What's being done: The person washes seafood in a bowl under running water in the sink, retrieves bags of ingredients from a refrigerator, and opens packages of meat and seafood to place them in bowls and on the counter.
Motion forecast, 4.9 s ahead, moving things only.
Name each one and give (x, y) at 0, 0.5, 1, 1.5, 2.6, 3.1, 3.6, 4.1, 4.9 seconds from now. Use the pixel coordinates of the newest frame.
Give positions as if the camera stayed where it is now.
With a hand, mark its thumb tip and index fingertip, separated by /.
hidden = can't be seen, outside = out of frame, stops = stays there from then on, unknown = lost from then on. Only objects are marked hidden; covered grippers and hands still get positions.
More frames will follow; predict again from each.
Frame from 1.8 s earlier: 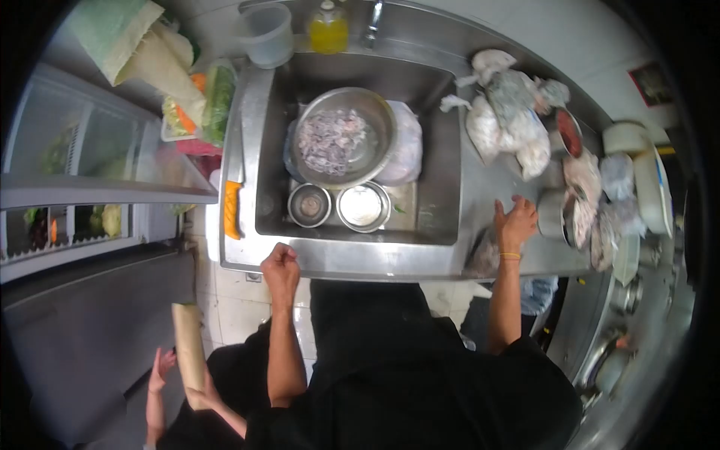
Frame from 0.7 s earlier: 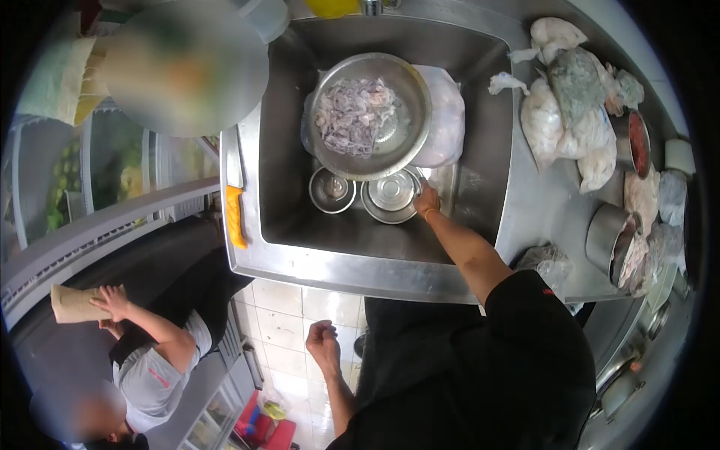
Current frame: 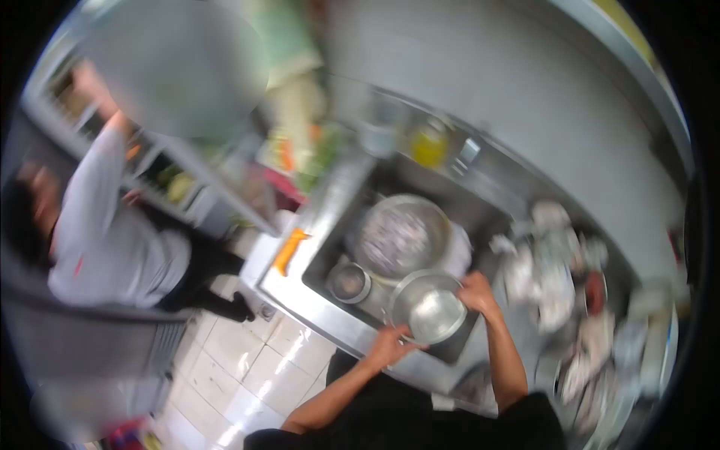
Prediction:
small steel pot: (429, 307) (411, 251) (436, 195) (443, 213) (412, 274) (416, 292) (515, 329) (512, 338) (512, 338)
large steel colander: (403, 236) (403, 236) (403, 236) (403, 236) (403, 236) (403, 236) (403, 236) (403, 236) (409, 251)
left hand: (423, 347)/(411, 336) (419, 269)/(399, 273) (427, 236)/(420, 214) (436, 244)/(416, 233) (373, 273)/(411, 280) (379, 304)/(376, 301) (492, 357)/(498, 332) (412, 324)/(407, 309) (364, 322)/(367, 325)
right hand: (457, 292)/(458, 293) (435, 179)/(448, 165) (428, 203)/(427, 205) (443, 210)/(441, 201) (442, 231)/(436, 228) (493, 358)/(514, 348) (515, 381)/(518, 386) (484, 317)/(494, 309) (430, 282)/(431, 282)

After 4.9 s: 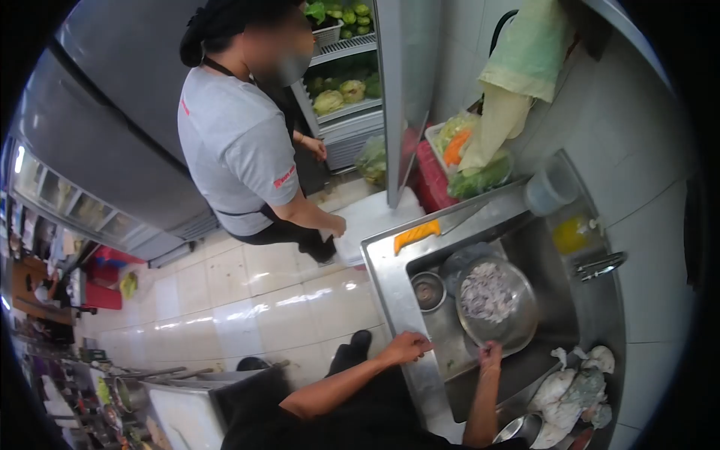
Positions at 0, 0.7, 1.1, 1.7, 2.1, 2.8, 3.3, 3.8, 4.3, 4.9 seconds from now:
large steel colander: (496, 306) (478, 350) (443, 344) (436, 337) (429, 341) (433, 336) (429, 342) (430, 343) (436, 338) (437, 339)
pile of raw squid pieces: (488, 294) (471, 325) (443, 317) (445, 315) (437, 316) (425, 338) (428, 341) (428, 343) (434, 336) (429, 327)
left hand: (434, 344)/(431, 345) (422, 359)/(422, 354) (392, 338)/(392, 333) (383, 358)/(387, 351) (378, 353)/(381, 348) (380, 357)/(387, 352) (380, 359)/(387, 355) (381, 362)/(387, 358) (385, 357)/(391, 351) (384, 358)/(389, 352)
right hand: (490, 343)/(490, 343) (472, 406)/(474, 397) (465, 389)/(467, 385) (450, 389)/(472, 386) (444, 309)/(468, 292) (402, 333)/(409, 318) (412, 362)/(445, 323) (434, 348)/(437, 330) (433, 373)/(454, 349) (433, 349)/(448, 333)

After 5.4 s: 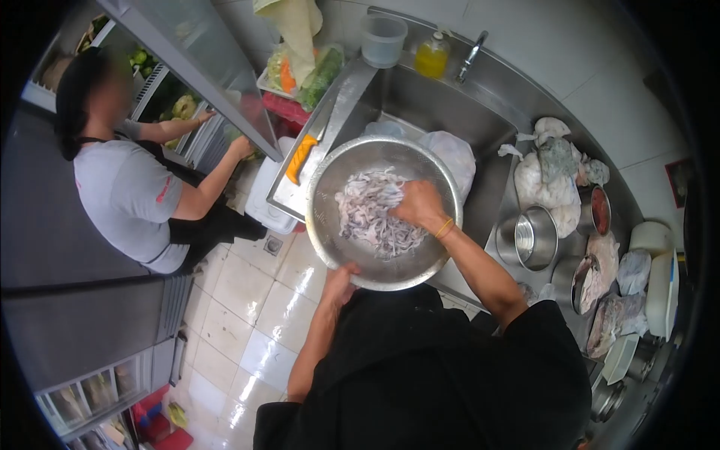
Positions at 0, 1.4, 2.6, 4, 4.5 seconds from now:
large steel colander: (384, 213) (446, 126) stops
pile of raw squid pieces: (377, 211) (439, 127) (428, 129) stops
left hand: (357, 269)/(354, 256) (432, 163)/(430, 160) (425, 158)/(423, 160) stops
right hand: (398, 212)/(398, 195) (443, 110)/(441, 90) (444, 153)/(453, 128) (429, 139)/(431, 125) (428, 135)/(430, 119)

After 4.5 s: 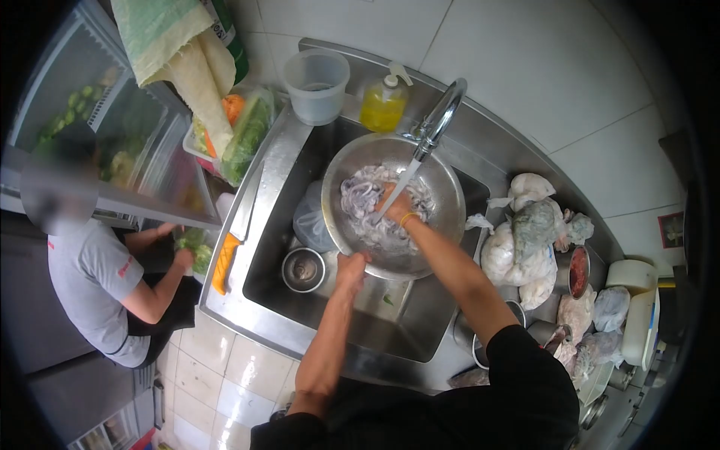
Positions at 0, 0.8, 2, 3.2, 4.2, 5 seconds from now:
right hand: (376, 210)/(380, 185) (385, 216)/(388, 193) (390, 227)/(394, 205) (393, 231)/(402, 207) (379, 217)/(380, 208) (399, 141)/(402, 142)

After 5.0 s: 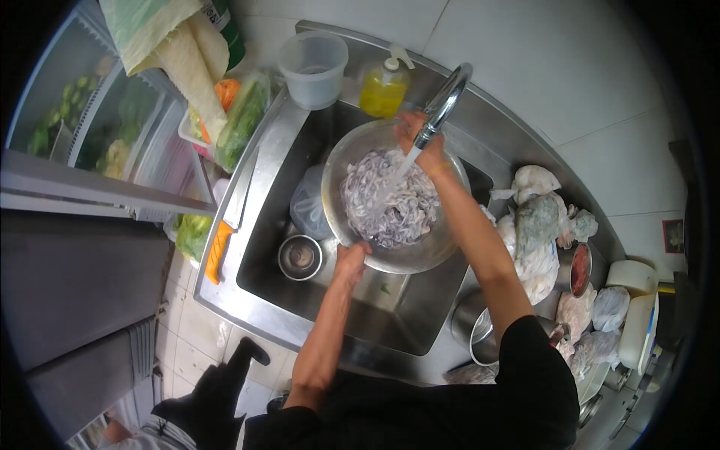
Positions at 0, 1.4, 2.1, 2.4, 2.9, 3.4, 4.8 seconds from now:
large steel colander: (396, 196) (335, 316) (346, 342) (349, 354) (353, 352) (357, 355) (357, 361)
pile of raw squid pieces: (390, 198) (358, 302) (368, 329) (367, 339) (372, 333) (378, 340) (380, 349)
left hand: (368, 243)/(366, 240) (298, 372)/(293, 350) (317, 393)/(317, 376) (330, 405)/(328, 386) (331, 410)/(331, 397) (323, 410)/(324, 396) (313, 408)/(316, 391)
right hand: (399, 126)/(402, 127) (442, 320)/(441, 315) (490, 377)/(512, 371) (499, 377)/(517, 367) (494, 374)/(503, 369) (500, 376)/(505, 379) (496, 377)/(503, 375)

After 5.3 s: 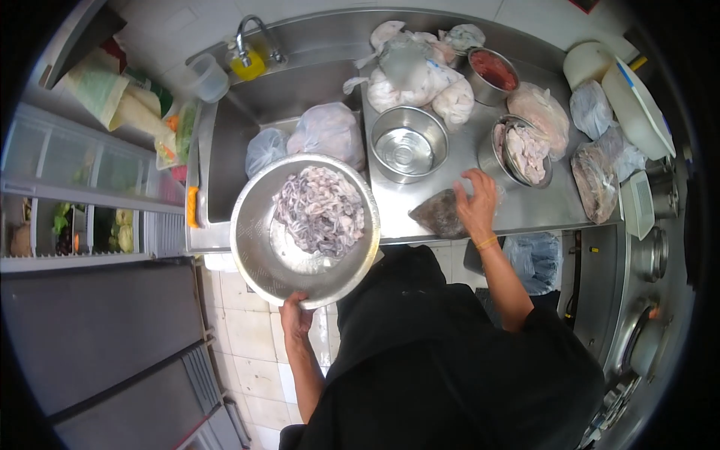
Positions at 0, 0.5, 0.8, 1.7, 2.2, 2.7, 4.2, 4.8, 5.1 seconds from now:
large steel colander: (305, 231) (307, 230) (308, 230) (309, 231) (308, 231) (308, 232) (340, 76) (395, 84) (334, 82)
pile of raw squid pieces: (318, 211) (319, 211) (318, 211) (319, 210) (319, 210) (318, 212) (375, 82) (416, 140) (416, 140)
clear bag of dark seafood: (441, 214) (449, 209) (446, 203) (471, 202) (478, 204) (473, 201) (461, 182) stops
left hand: (302, 294)/(302, 283) (309, 295)/(310, 285) (312, 295)/(313, 285) (313, 296)/(314, 284) (312, 296)/(311, 285) (311, 297)/(306, 284) (315, 154)/(307, 143) (341, 149)/(316, 125) (321, 160)/(310, 155)
right hand: (459, 184)/(466, 175) (457, 226)/(450, 184) (455, 232)/(450, 184) (485, 189)/(478, 192) (495, 186)/(480, 192) (474, 209)/(466, 170) (426, 62)/(415, 69) (460, 80)/(442, 73) (438, 104)/(432, 95)

